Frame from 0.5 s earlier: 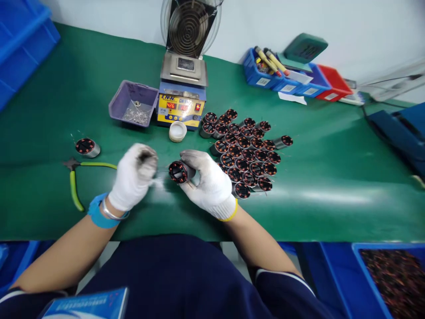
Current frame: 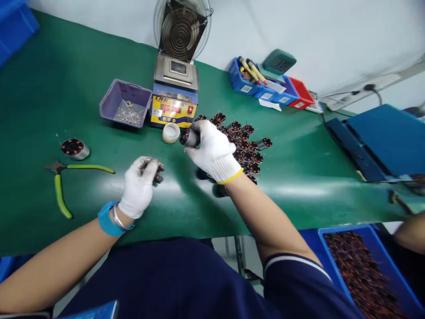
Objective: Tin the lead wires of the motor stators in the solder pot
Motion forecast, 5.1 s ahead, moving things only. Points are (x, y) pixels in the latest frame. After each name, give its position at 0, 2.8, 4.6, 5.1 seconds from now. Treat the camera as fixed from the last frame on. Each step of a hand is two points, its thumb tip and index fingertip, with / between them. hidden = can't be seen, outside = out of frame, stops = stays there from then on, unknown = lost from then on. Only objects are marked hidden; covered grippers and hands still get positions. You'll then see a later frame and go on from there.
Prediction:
copper-wound motor stator: (189, 137) (191, 52) (91, 157) (91, 157)
copper-wound motor stator: (199, 130) (199, 130) (159, 173) (149, 174)
left hand: (157, 157)/(154, 165) (172, 166)/(165, 160) (155, 149)/(166, 171) (146, 151)/(150, 161)
right hand: (188, 150)/(191, 131) (182, 68)/(185, 69) (173, 168)/(177, 140) (164, 167)/(160, 167)

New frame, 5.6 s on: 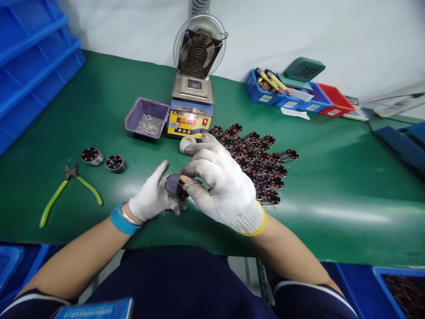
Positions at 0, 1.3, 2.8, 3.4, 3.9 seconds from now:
copper-wound motor stator: (177, 186) (191, 182) (200, 153) (199, 153) (200, 145)
right hand: (185, 178)/(183, 181) (191, 189)/(190, 168) (197, 160)/(204, 147) (194, 159)/(202, 150) (193, 151)/(201, 142)

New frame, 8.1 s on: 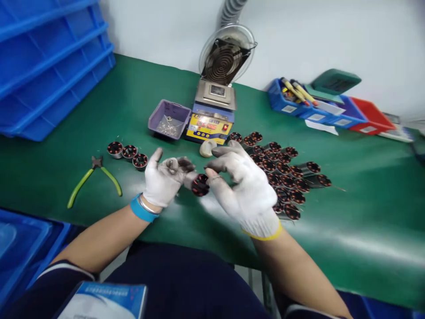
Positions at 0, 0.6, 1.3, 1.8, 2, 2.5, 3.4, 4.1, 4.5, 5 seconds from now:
copper-wound motor stator: (197, 184) (199, 183) (209, 180) (210, 183) (214, 181) (211, 183) (222, 152) (230, 141) (233, 108) (239, 62)
left hand: (165, 144)/(174, 166) (193, 156)/(202, 173) (211, 181)/(201, 165) (198, 175)/(197, 175) (184, 160)/(182, 168) (201, 171)/(188, 182) (202, 174)/(199, 183) (203, 177)/(200, 185) (209, 187)/(206, 181) (208, 191)/(207, 186)
right hand: (209, 171)/(205, 173) (208, 176)/(204, 177) (204, 188)/(206, 167) (210, 190)/(207, 173) (214, 190)/(213, 170) (210, 191)/(211, 172) (215, 160)/(221, 148) (228, 150)/(224, 142) unknown

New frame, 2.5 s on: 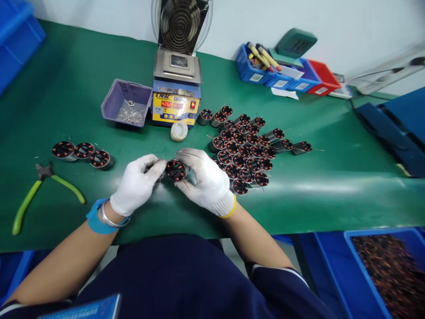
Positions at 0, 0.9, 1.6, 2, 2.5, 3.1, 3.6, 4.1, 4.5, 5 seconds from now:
copper-wound motor stator: (176, 171) (192, 134) (196, 121) (194, 83) (192, 23) (180, 115) (131, 166) (122, 163) (114, 161) (114, 161)
copper-wound motor stator: (205, 117) (205, 117) (205, 117) (205, 117) (205, 117) (205, 117) (205, 117) (207, 122) (175, 164) (171, 190)
left hand: (164, 160)/(155, 174) (166, 163)/(166, 173) (168, 166)/(169, 175) (179, 175)/(178, 168) (179, 179)/(180, 173) (174, 176)/(157, 148) (139, 168)/(135, 171) (136, 150)/(138, 145) (178, 162)/(180, 169) (169, 158)/(175, 173)
right hand: (180, 178)/(175, 159) (186, 144)/(191, 130) (196, 131)/(192, 123) unknown

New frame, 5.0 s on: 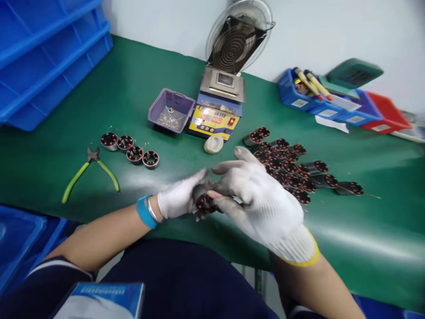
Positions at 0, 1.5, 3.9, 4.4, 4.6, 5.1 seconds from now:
copper-wound motor stator: (205, 199) (218, 187) hidden (240, 48) (239, 57) (220, 147)
left hand: (207, 168)/(210, 184) (205, 181)/(201, 186) (205, 194)/(206, 188) (206, 201)/(206, 190) (206, 199)/(206, 189) (208, 184)/(204, 159)
right hand: (210, 191)/(215, 198) (212, 193)/(219, 171) unknown

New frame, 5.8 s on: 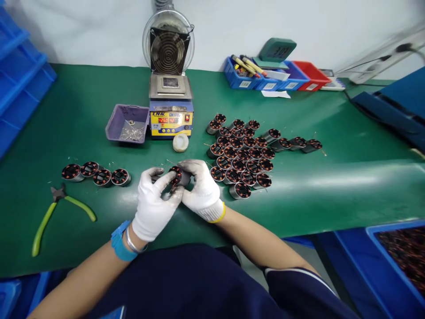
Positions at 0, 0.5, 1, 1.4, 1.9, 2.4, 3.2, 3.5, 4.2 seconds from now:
copper-wound motor stator: (179, 177) (135, 175) stops
copper-wound motor stator: (217, 174) (216, 176) (197, 183) (174, 192) (169, 195) (171, 189) (191, 183) (192, 183) (196, 174)
left hand: (175, 185)/(172, 174) (144, 181)/(142, 179) unknown
right hand: (180, 184)/(179, 166) (211, 184)/(213, 165) (177, 200)/(186, 169) (184, 183)/(184, 184) (174, 188)/(176, 192) (203, 190)/(202, 165) (190, 188)/(190, 169) (189, 187)/(193, 171) (191, 180)/(198, 165)

